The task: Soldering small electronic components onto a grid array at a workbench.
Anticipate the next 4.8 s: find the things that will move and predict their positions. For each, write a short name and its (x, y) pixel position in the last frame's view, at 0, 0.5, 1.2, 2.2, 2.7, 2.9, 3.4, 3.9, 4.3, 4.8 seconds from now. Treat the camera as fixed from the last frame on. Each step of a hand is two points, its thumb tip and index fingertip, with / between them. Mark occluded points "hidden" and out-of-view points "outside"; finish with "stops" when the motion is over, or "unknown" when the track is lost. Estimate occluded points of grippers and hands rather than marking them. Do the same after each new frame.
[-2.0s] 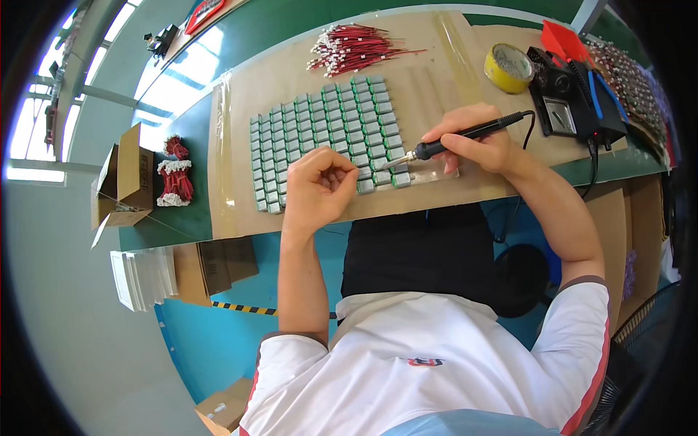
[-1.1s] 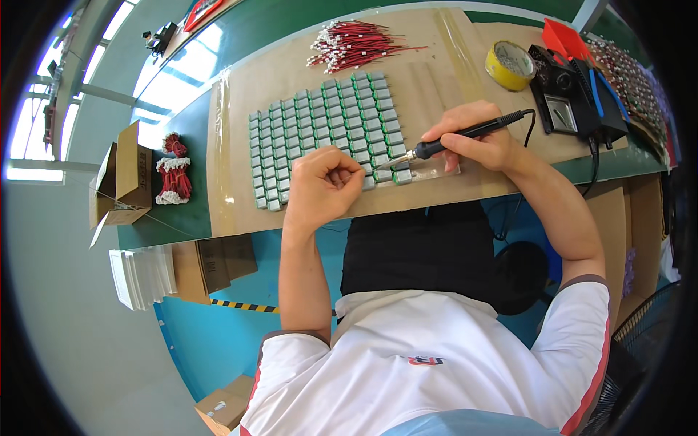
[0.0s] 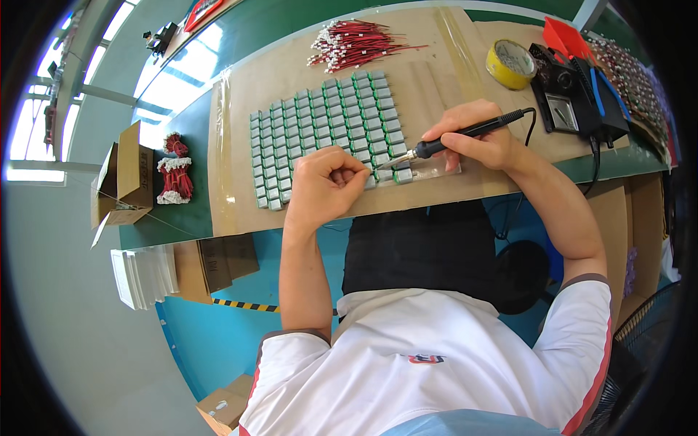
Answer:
black soldering iron: (453, 137) (452, 138) (457, 140) (455, 141) (454, 142) (453, 142) (454, 142) (452, 115) (423, 117) (413, 110)
thin solder wire: (373, 169) (374, 168) (361, 171) (369, 174) (373, 175) (373, 176) (375, 177) (372, 162) (377, 139) (384, 127)
left hand: (359, 172)/(358, 172) (362, 173)/(360, 172) (348, 170)/(344, 171) unknown

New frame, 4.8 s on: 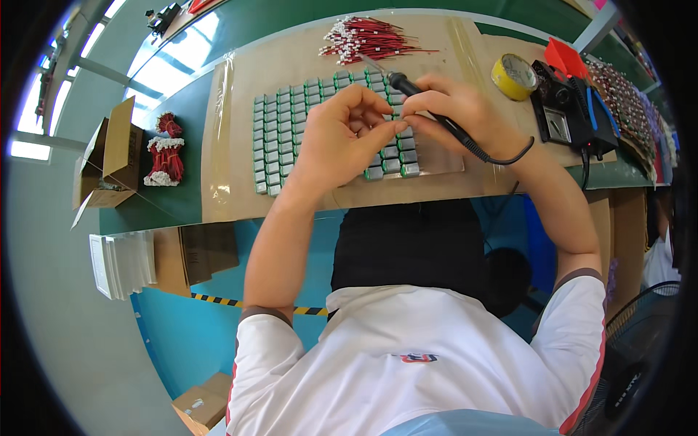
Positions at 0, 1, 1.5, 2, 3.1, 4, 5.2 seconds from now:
black soldering iron: (430, 107) (453, 65) (449, 66) (450, 68) (452, 70) (450, 68) (432, 75)
thin solder wire: (399, 120) (367, 74) (369, 76) (369, 76) (366, 76) (372, 76) (366, 74)
left hand: (398, 123)/(383, 119) (357, 77)/(352, 81) (358, 78)/(351, 82) (358, 79)/(351, 83) (360, 77)/(354, 81) (362, 78)/(355, 82) (356, 74)/(351, 78)
right hand: (416, 121)/(411, 107) (451, 60)/(436, 57) (447, 61)/(432, 59) (446, 63)/(432, 61) (447, 64)/(432, 63) (445, 63)/(431, 60) (420, 84)/(407, 67)

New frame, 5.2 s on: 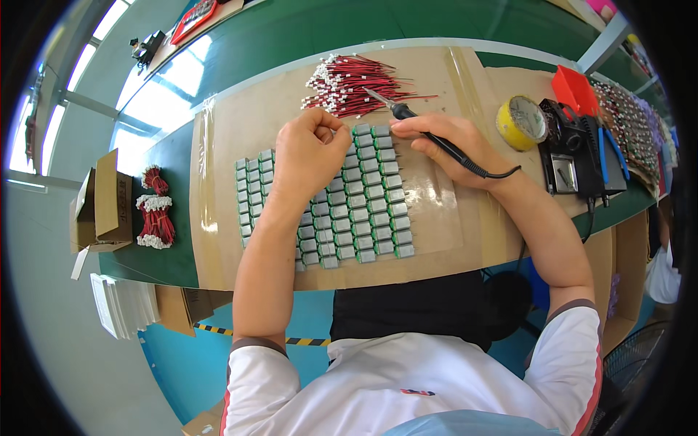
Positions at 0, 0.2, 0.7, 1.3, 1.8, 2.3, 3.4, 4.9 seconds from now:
black soldering iron: (430, 133) (438, 128) (459, 131) (452, 132) (452, 132) (452, 131) (456, 129) (448, 130)
right hand: (416, 145)/(401, 124) (431, 138)/(415, 104) (453, 127)/(436, 120) (450, 127)/(432, 121) (448, 127)/(430, 121) (447, 127)/(430, 120) (450, 124)/(432, 120) (432, 132)/(415, 129)

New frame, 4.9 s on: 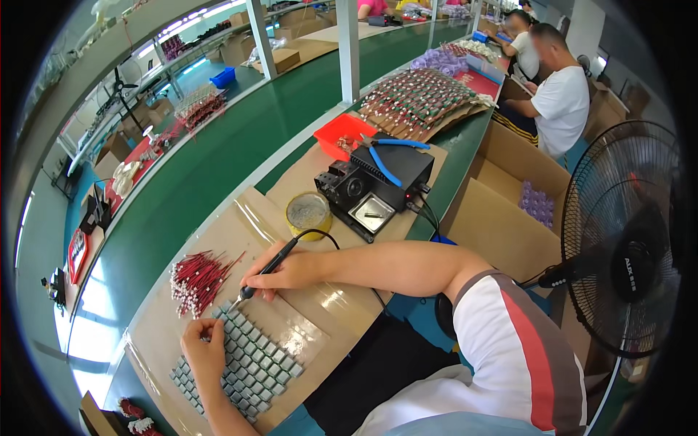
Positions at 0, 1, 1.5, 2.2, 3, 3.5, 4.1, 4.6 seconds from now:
right hand: (253, 284)/(246, 288) (259, 267)/(251, 272) (259, 269)/(251, 273) (259, 271)/(252, 275) (261, 276)/(254, 280) stops

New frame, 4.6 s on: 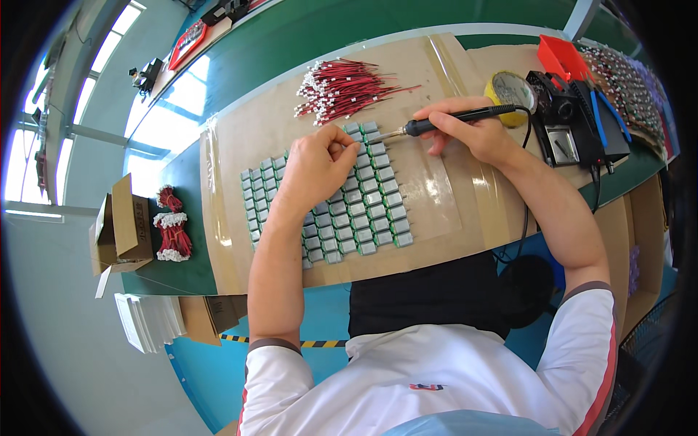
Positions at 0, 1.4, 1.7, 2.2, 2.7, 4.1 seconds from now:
black soldering iron: (441, 122) (411, 129) (410, 127) (415, 126) (421, 135) (448, 127)
thin solder wire: (364, 143) (349, 118) (349, 131) (349, 128) (353, 134) (363, 144)
left hand: (354, 147)/(345, 148) (343, 124)/(333, 136) (340, 134)/(335, 139) (337, 135)/(333, 137) (339, 137)/(336, 139) (350, 151)/(344, 152)
right hand: (435, 118)/(419, 118) (401, 140)/(385, 126) (398, 138)/(382, 126) (402, 135)/(385, 120) (406, 143)/(393, 131) (443, 127)/(424, 120)

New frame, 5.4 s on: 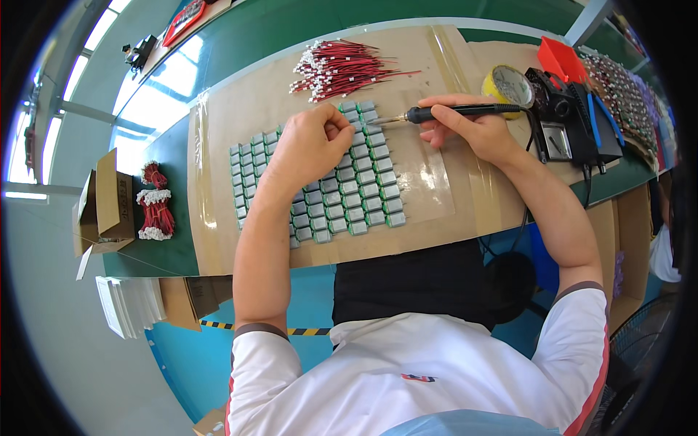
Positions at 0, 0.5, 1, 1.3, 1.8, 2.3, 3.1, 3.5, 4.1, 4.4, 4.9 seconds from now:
thin solder wire: (359, 126) (359, 125) (359, 123) (351, 109) (358, 132) (360, 133) (350, 135) (347, 136) (341, 132) (339, 130) (357, 114)
left hand: (348, 132)/(339, 132) (350, 131)/(340, 131) (349, 126)/(341, 126) (344, 113)/(332, 124) (343, 136)/(338, 137) (348, 137)/(341, 137) (339, 136)/(332, 140) (338, 136)/(331, 139) unknown
right hand: (437, 112)/(419, 104) (435, 111)/(418, 105) (436, 109)/(419, 103) (438, 111)/(421, 104) (440, 117)/(422, 110) (438, 117)/(421, 112) (425, 123)/(412, 118) (421, 122)/(407, 117) (421, 122)/(407, 118) (413, 125)/(399, 120) (441, 115)/(423, 108)

